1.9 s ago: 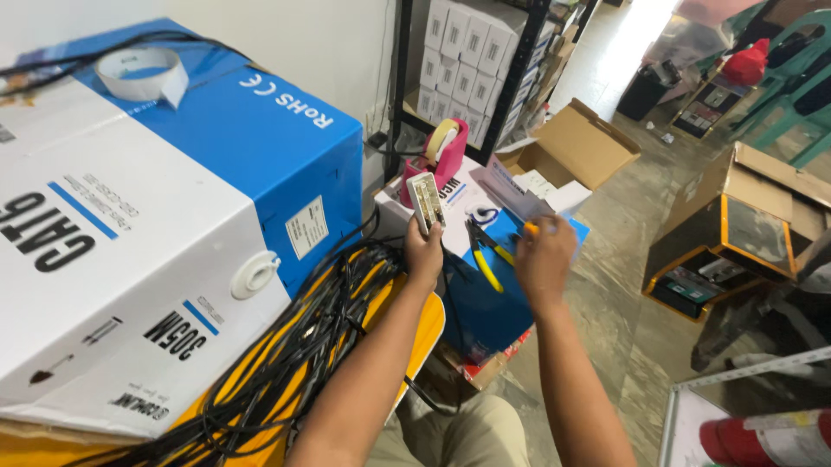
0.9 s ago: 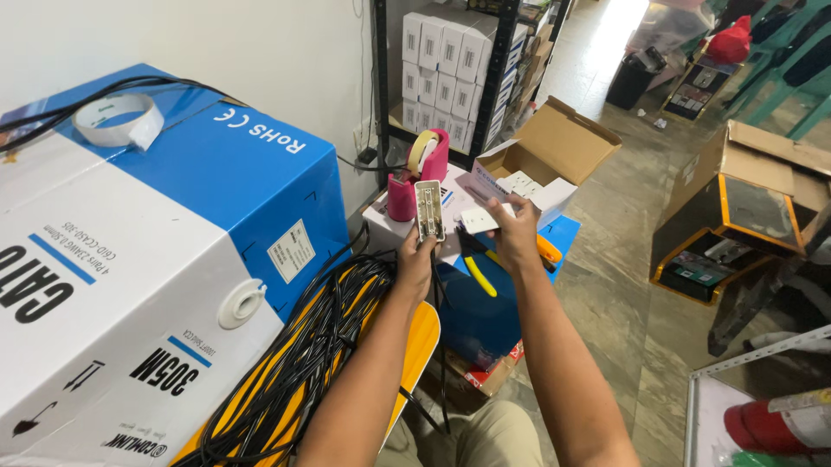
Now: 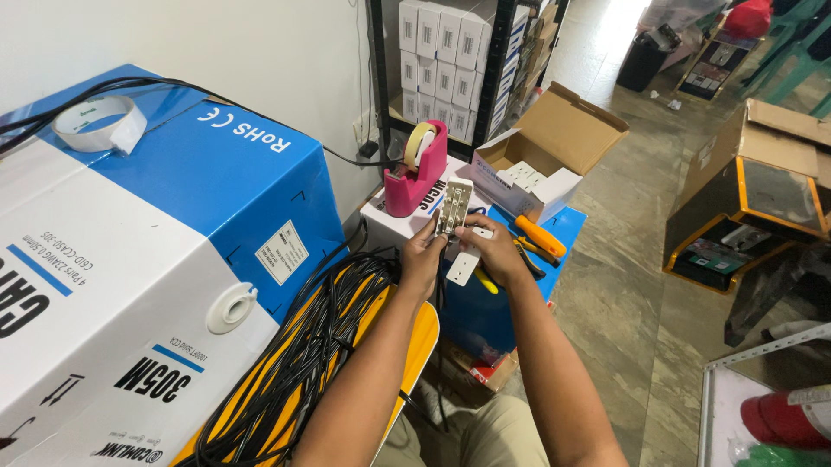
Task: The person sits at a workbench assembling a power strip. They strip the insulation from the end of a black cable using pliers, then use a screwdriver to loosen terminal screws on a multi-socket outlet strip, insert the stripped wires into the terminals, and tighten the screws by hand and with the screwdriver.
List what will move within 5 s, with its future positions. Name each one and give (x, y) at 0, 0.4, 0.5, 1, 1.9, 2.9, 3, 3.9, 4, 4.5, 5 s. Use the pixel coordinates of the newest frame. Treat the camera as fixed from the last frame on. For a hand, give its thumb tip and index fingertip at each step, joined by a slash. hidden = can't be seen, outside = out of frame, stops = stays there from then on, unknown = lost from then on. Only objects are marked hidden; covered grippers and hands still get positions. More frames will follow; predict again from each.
white outlet strip body: (454, 209) (453, 209) (450, 209) (452, 205) (410, 204) (439, 203) stops
orange-handled screwdriver: (534, 232) (534, 232) (534, 232) (534, 232) (534, 232) (529, 226) (529, 227) (520, 273) (515, 272) (508, 267) (474, 273)
white socket cover plate: (465, 263) (464, 262) (462, 261) (463, 258) (476, 208) (448, 246) stops
black power cable: (441, 318) (440, 312) (452, 323) (447, 322) (437, 301) (442, 294) stops
left hand: (447, 237)/(441, 211) (446, 237)/(445, 213) (448, 237)/(448, 216) (446, 229)/(449, 215) (412, 220)/(412, 216) (440, 220)/(432, 212) stops
right hand: (457, 233)/(456, 227) (458, 233)/(458, 227) (459, 232)/(461, 223) (462, 229)/(461, 222) (474, 207)/(480, 197) (548, 228)/(557, 225) (551, 226)/(561, 223) (560, 267)/(575, 256) (550, 265)/(567, 256) (543, 260)/(559, 253) (503, 261)/(522, 252)

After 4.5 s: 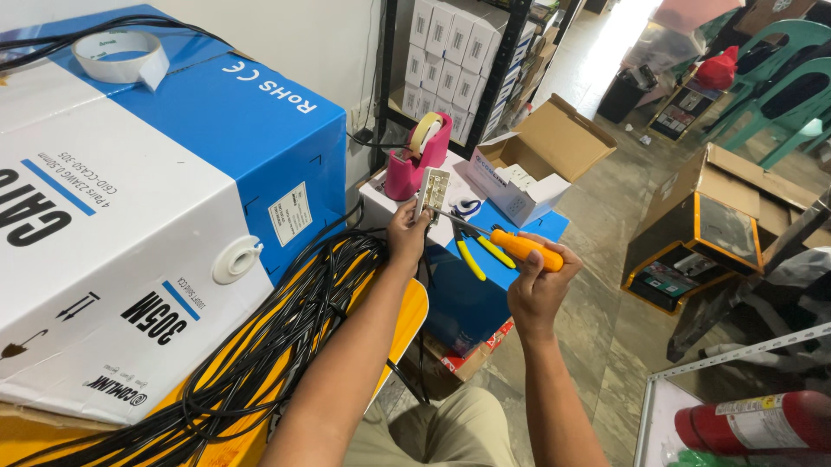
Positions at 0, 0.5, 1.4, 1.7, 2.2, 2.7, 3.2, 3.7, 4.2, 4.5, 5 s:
orange-handled screwdriver: (512, 244) (491, 238) (505, 226) (510, 225) (486, 207) (498, 197) (516, 203) (523, 215) (540, 228) (547, 236) (523, 238)
left hand: (428, 212)/(422, 199) (426, 212)/(419, 199) (432, 215)/(425, 199) (432, 215)/(424, 204) (427, 211)/(419, 199) (424, 211)/(416, 200) (424, 211)/(417, 199) (425, 212)/(416, 200) (429, 215)/(420, 202) (428, 213)/(416, 199) (418, 210)/(409, 210)
right hand: (532, 250)/(546, 246) (499, 245)/(517, 239) (521, 225)/(533, 213) (525, 221)/(540, 216) (496, 199)/(511, 197) (515, 187)/(528, 173) (543, 198)/(556, 183) (544, 219)/(554, 206) (563, 232)/(571, 224) (571, 239)/(578, 234) (547, 241)/(554, 236)

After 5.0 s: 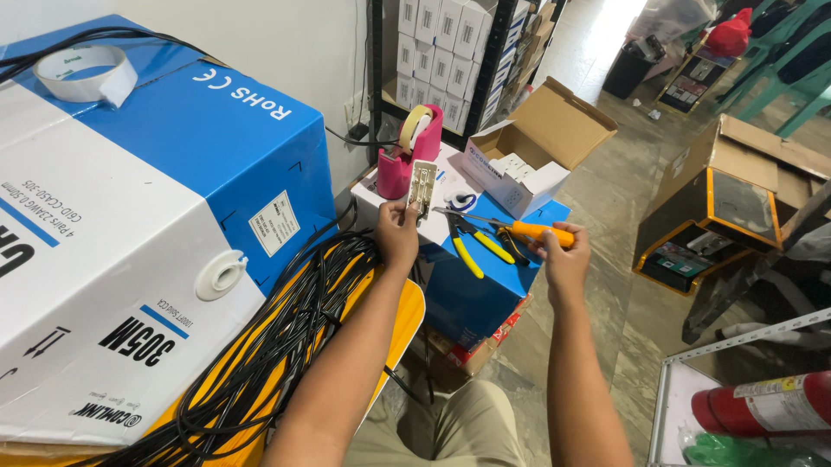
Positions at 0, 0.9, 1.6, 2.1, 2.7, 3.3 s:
white outlet strip body: (421, 188) (437, 192) (448, 191) (448, 191) (455, 193) (444, 199)
orange-handled screwdriver: (525, 230) (487, 244) hidden hidden hidden hidden
black power cable: (421, 279) (422, 277) (433, 286) (438, 273) (429, 271) (427, 269)
left hand: (414, 206)/(405, 207) (427, 209)/(417, 210) (440, 218)/(429, 215) (443, 218)/(429, 216) (443, 218)/(431, 214) (431, 213)/(419, 217)
right hand: (549, 231)/(557, 226) (489, 256)/(505, 246) (443, 210)/(443, 198) (443, 211)/(443, 208) (450, 208)/(454, 212) (443, 217)/(450, 214)

